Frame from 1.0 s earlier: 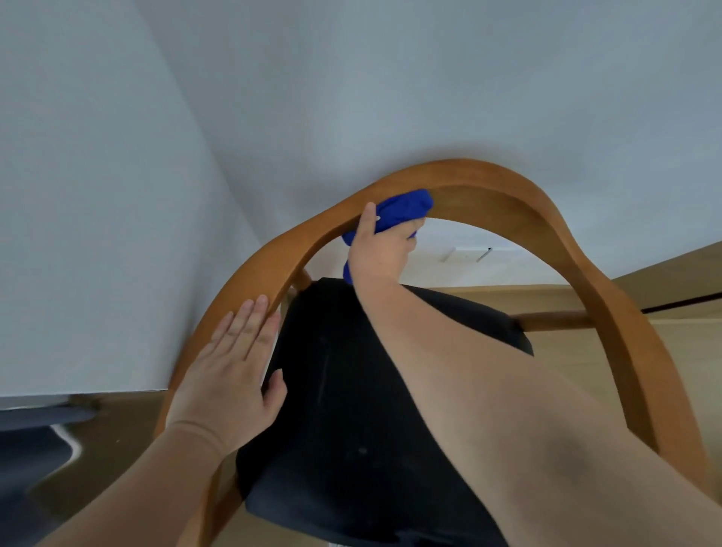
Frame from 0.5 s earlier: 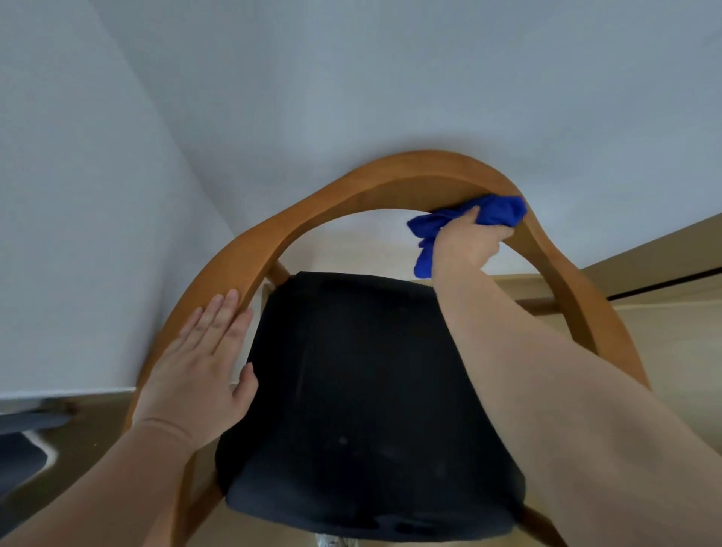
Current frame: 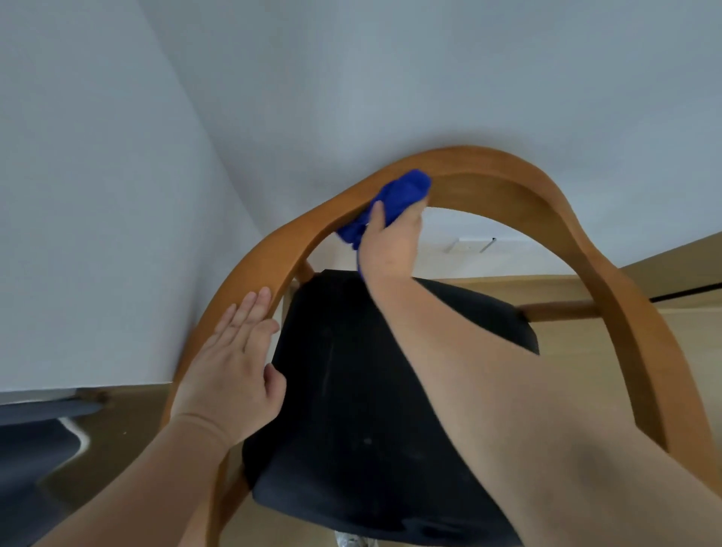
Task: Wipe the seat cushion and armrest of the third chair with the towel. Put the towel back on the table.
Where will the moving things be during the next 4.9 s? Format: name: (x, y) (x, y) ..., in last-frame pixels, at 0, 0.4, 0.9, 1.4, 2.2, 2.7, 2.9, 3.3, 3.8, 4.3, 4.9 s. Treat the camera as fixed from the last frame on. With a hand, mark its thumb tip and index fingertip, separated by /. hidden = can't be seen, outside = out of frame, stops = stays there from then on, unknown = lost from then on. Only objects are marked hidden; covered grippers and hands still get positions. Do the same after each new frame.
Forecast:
blue towel: (389, 203) (343, 256) (454, 395) hidden hidden hidden hidden hidden hidden hidden hidden
left hand: (271, 364)/(272, 326) (267, 364)/(270, 321) (448, 501)/(360, 346) unknown
right hand: (380, 201)/(423, 192) (333, 246)/(350, 206) (460, 369)/(438, 290) unknown

